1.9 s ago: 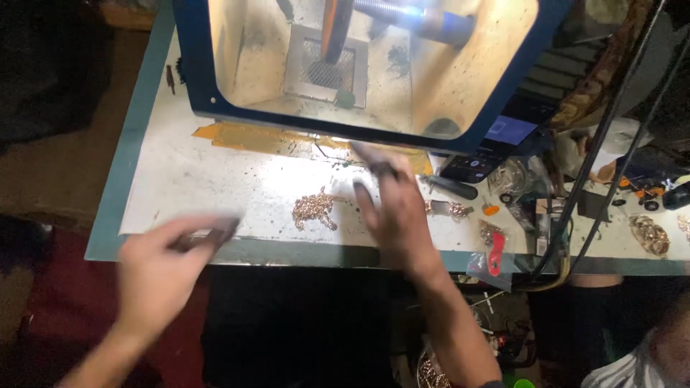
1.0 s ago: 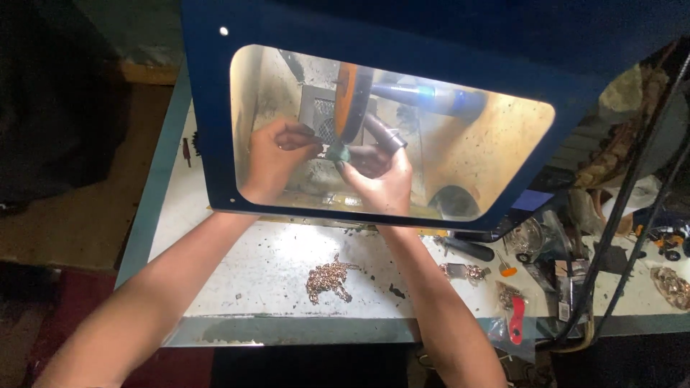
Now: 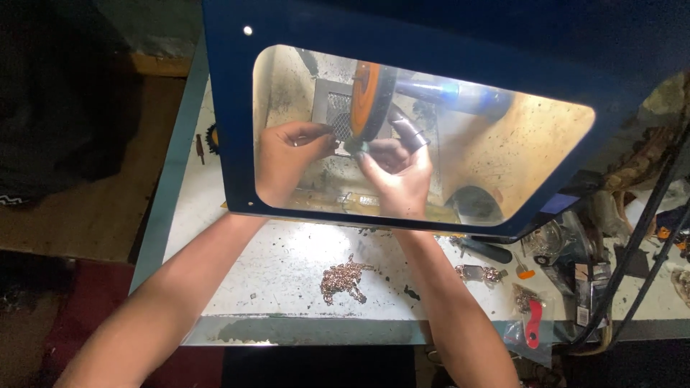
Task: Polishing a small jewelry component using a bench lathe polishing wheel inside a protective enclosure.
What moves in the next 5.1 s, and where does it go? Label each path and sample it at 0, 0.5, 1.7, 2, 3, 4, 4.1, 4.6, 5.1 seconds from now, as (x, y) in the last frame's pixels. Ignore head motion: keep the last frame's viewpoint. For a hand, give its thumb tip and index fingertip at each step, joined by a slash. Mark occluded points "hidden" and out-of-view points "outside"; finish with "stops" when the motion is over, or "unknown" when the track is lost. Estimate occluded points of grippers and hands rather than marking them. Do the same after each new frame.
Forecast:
small metal jewelry component: (335, 141) (336, 144) (351, 147) (354, 147) (356, 146) (362, 153) (360, 150) (355, 143) (356, 144)
green polishing compound block: (357, 148) (355, 170) stops
left hand: (335, 138)/(328, 126) (336, 141)/(331, 132) (354, 142)/(346, 132) (353, 152)/(344, 134) (351, 141)/(334, 130) (355, 154)/(341, 138) (358, 151)/(338, 135) (350, 142)/(326, 132) (353, 147)/(329, 138)
right hand: (352, 154)/(390, 116) (349, 175)/(376, 142) (354, 144)/(389, 129) (355, 151)/(406, 116) (353, 146)/(394, 117) (362, 158)/(428, 121) (355, 155)/(403, 124) (356, 145)/(396, 124) (353, 145)/(398, 118)

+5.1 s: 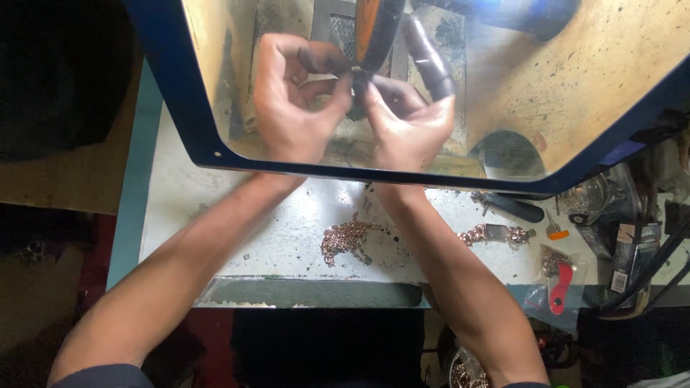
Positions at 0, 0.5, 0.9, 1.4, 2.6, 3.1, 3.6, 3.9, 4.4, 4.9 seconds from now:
small metal jewelry component: (358, 73) (365, 87) (361, 78) (355, 73) (360, 72) (354, 73) (365, 82) (369, 87) (358, 78) (360, 78)
left hand: (353, 77)/(319, 63) (365, 95)/(337, 56) (361, 78)/(328, 45) (350, 71)/(323, 51) (354, 79)/(353, 67) (353, 77)/(347, 66) (359, 88)/(346, 62) (359, 93)/(335, 81) (357, 76)/(323, 61) (357, 78)/(324, 66)
right hand: (354, 75)/(416, 35) (372, 89)/(454, 40) (364, 80)/(418, 58) (357, 76)/(412, 51) (360, 78)/(407, 48) (351, 77)/(407, 36) (362, 87)/(436, 41) (367, 97)/(408, 76) (363, 86)/(423, 35) (362, 83)/(402, 78)

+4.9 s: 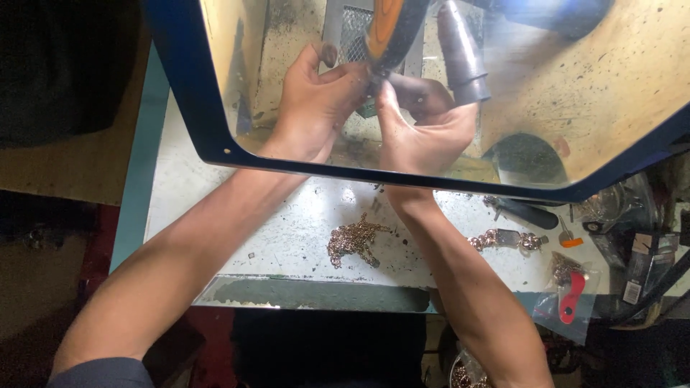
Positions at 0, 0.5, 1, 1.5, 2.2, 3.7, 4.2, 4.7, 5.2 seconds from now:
small metal jewelry component: (376, 73) (371, 70) (387, 83) (385, 77) (373, 68) (375, 75) (374, 70) (384, 81) (377, 70)
left hand: (373, 74)/(338, 59) (369, 66)/(331, 52) (378, 89)/(363, 38) (377, 86)/(354, 39) (370, 69)/(343, 39) (381, 73)/(370, 68) (374, 71)/(364, 64) (379, 85)/(368, 60) (366, 73)/(347, 47)
right hand: (379, 79)/(422, 74) (374, 79)/(425, 68) (391, 91)/(402, 78) (384, 84)/(455, 36) (379, 73)/(436, 40) (380, 73)/(430, 38) (377, 69)/(431, 37) (387, 88)/(475, 33) (376, 74)/(425, 39)

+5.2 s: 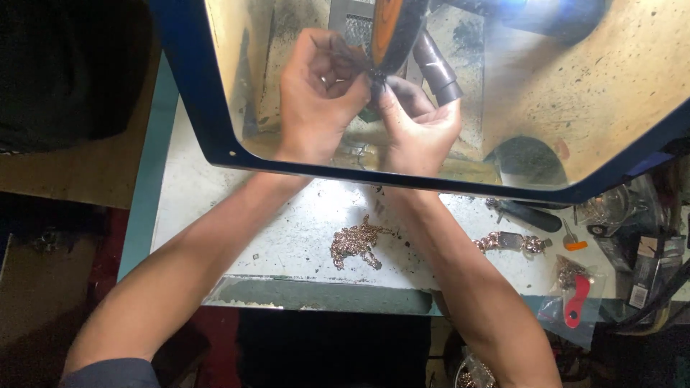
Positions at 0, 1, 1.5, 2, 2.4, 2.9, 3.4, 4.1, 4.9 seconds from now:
left hand: (366, 80)/(347, 56) (368, 84)/(358, 58) (375, 80)/(345, 45) (376, 77)/(342, 43) (371, 88)/(364, 63) (370, 83)/(367, 67) (371, 86)/(367, 80) (369, 85)/(365, 61) (369, 86)/(368, 71)
right hand: (375, 81)/(423, 46) (374, 92)/(452, 41) (377, 83)/(426, 57) (371, 76)/(422, 38) (370, 86)/(423, 41) (378, 88)/(414, 55) (381, 92)/(417, 50) (374, 92)/(419, 51) (369, 91)/(422, 43)

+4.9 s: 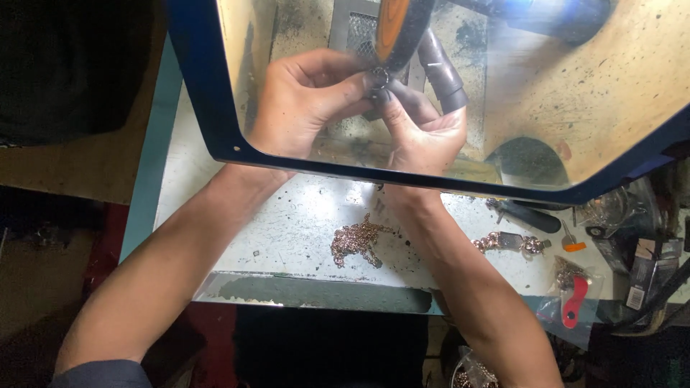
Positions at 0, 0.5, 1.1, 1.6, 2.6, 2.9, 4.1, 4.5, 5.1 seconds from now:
left hand: (374, 82)/(373, 67) (374, 74)/(369, 70) (377, 75)/(371, 73) (373, 83)/(369, 77) (370, 86)/(380, 76) (370, 79)/(375, 69) (380, 83)/(350, 62) (375, 74)/(345, 52) (369, 81)/(361, 50)
right hand: (374, 87)/(428, 40) (380, 82)/(420, 44) (388, 80)/(416, 47) (381, 87)/(425, 44) (375, 90)/(453, 38) (381, 83)/(431, 42) (372, 93)/(453, 40) (377, 79)/(424, 39) (378, 89)/(429, 67)

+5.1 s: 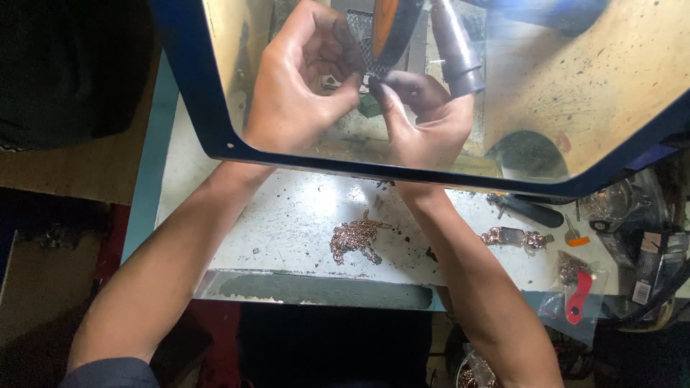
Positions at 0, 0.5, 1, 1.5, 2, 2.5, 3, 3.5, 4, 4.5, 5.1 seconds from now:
small metal jewelry component: (365, 84) (373, 79) (366, 75) (369, 85) (371, 75) (363, 85) (369, 83) (371, 73) (377, 77) (373, 78) (375, 70)
left hand: (362, 76)/(352, 45) (364, 82)/(349, 45) (371, 77)/(351, 45) (368, 83)/(355, 31) (374, 79)/(358, 44) (370, 83)/(360, 43) (368, 82)/(365, 73) (365, 64)/(370, 59) (370, 69)/(379, 69) (370, 81)/(364, 67) (378, 68)/(352, 52)
right hand: (372, 84)/(422, 61) (369, 83)/(416, 42) (372, 71)/(417, 35) (373, 85)/(438, 47) (373, 79)/(413, 45) (362, 80)/(412, 35) (374, 82)/(428, 29) (372, 75)/(416, 36) (378, 79)/(428, 59) (371, 76)/(442, 23) (381, 72)/(438, 31)

